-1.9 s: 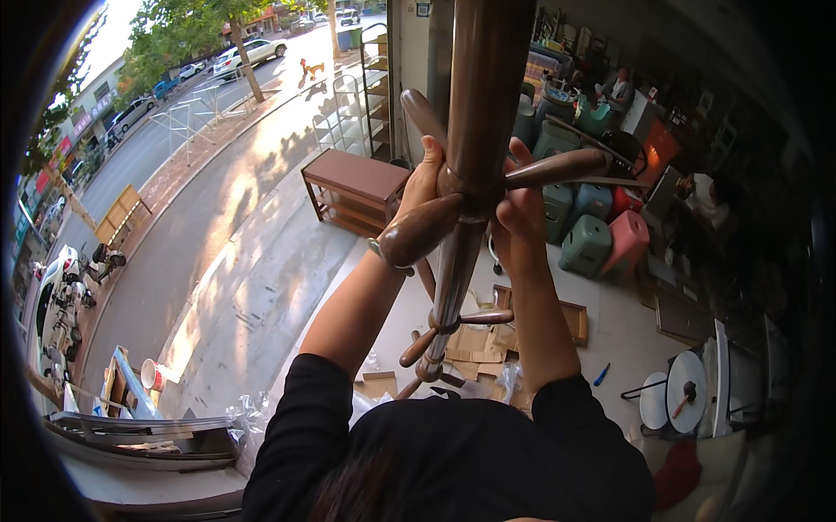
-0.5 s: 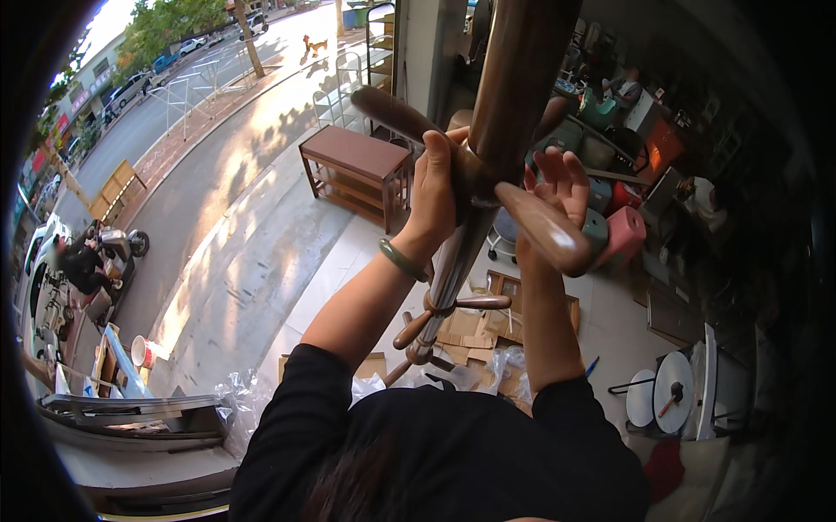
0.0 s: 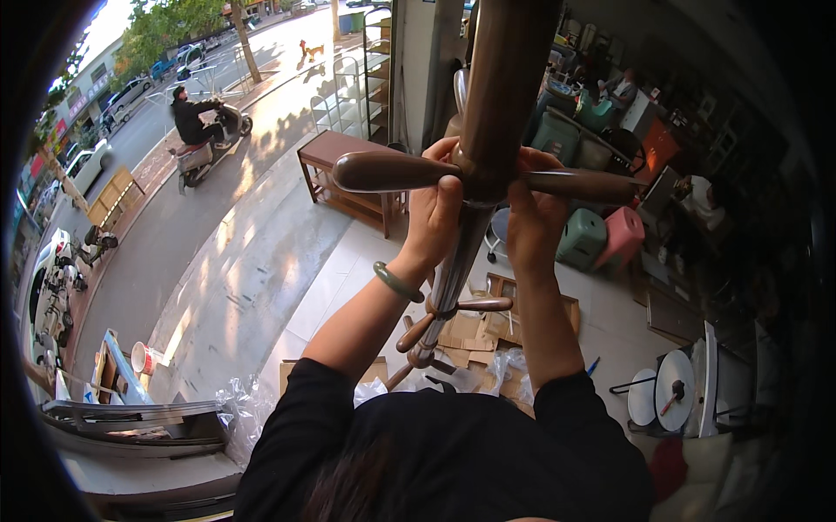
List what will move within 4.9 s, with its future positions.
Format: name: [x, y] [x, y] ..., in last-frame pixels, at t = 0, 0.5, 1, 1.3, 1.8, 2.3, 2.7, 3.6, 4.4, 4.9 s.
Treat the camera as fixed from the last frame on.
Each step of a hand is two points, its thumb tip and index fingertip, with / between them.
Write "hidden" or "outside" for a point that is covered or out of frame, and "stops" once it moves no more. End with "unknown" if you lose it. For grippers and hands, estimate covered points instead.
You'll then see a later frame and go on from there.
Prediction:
left hand: [440, 177]/[462, 145] [451, 138]/[472, 145] [438, 123]/[492, 138] [425, 155]/[466, 147] [455, 127]/[490, 140] [439, 131]/[485, 140] [428, 161]/[462, 145] [498, 238]/[476, 204] [496, 244]/[492, 200] [489, 239]/[492, 207]
right hand: [515, 186]/[535, 148] [510, 176]/[527, 124] [546, 167]/[527, 131] [492, 191]/[526, 145] [522, 172]/[528, 140] [526, 178]/[551, 141] [506, 180]/[537, 140] [495, 202]/[539, 168] [509, 213]/[546, 183] [533, 156]/[477, 125]

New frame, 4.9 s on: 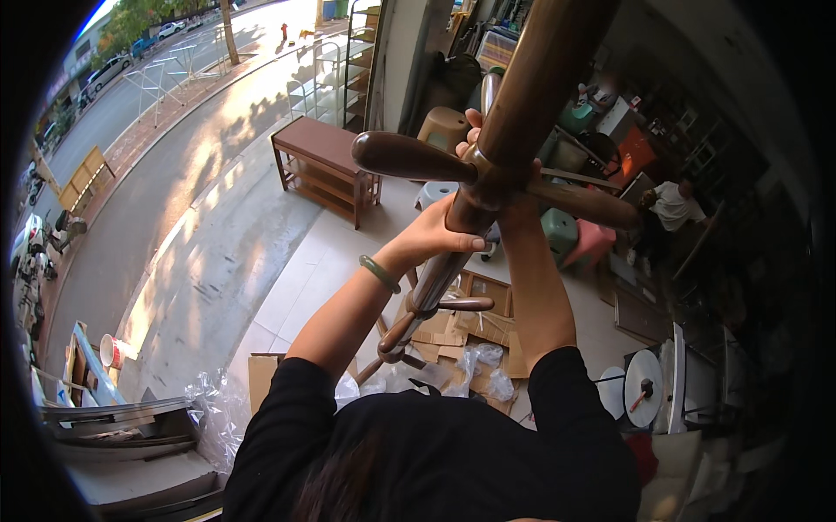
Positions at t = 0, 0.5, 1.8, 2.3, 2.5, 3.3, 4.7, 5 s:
left hand: [483, 242]/[484, 208] [460, 113]/[491, 140] [445, 161]/[451, 150] [485, 203]/[461, 148] [445, 151]/[466, 135] [434, 148]/[479, 143] [456, 138]/[483, 146] [423, 137]/[468, 146]
right hand: [533, 161]/[475, 123] [536, 164]/[541, 163] [486, 142]/[471, 126] [534, 159]/[548, 171] [510, 200]/[534, 183] [493, 212]/[535, 184] [521, 178]/[545, 162] [476, 203]/[491, 185]

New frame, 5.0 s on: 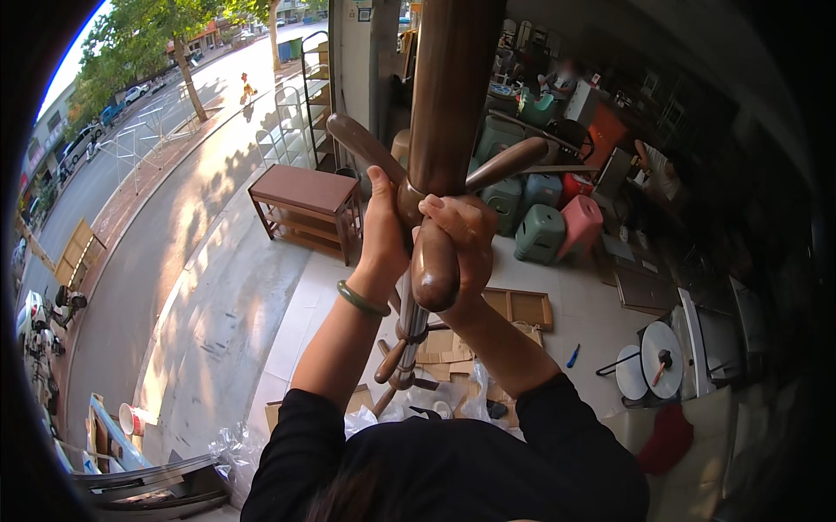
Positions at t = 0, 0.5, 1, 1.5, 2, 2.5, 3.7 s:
left hand: [368, 174]/[417, 171] [448, 183]/[464, 191] [440, 237]/[402, 186] [389, 162]/[451, 169] [410, 189]/[422, 180] [444, 192]/[414, 168] [403, 175]/[418, 179]
right hand: [426, 228]/[431, 209] [494, 151]/[459, 148] [476, 181]/[491, 175] [500, 201]/[506, 187] [381, 150]/[374, 143] [409, 142]/[400, 129] [451, 221]/[413, 174]

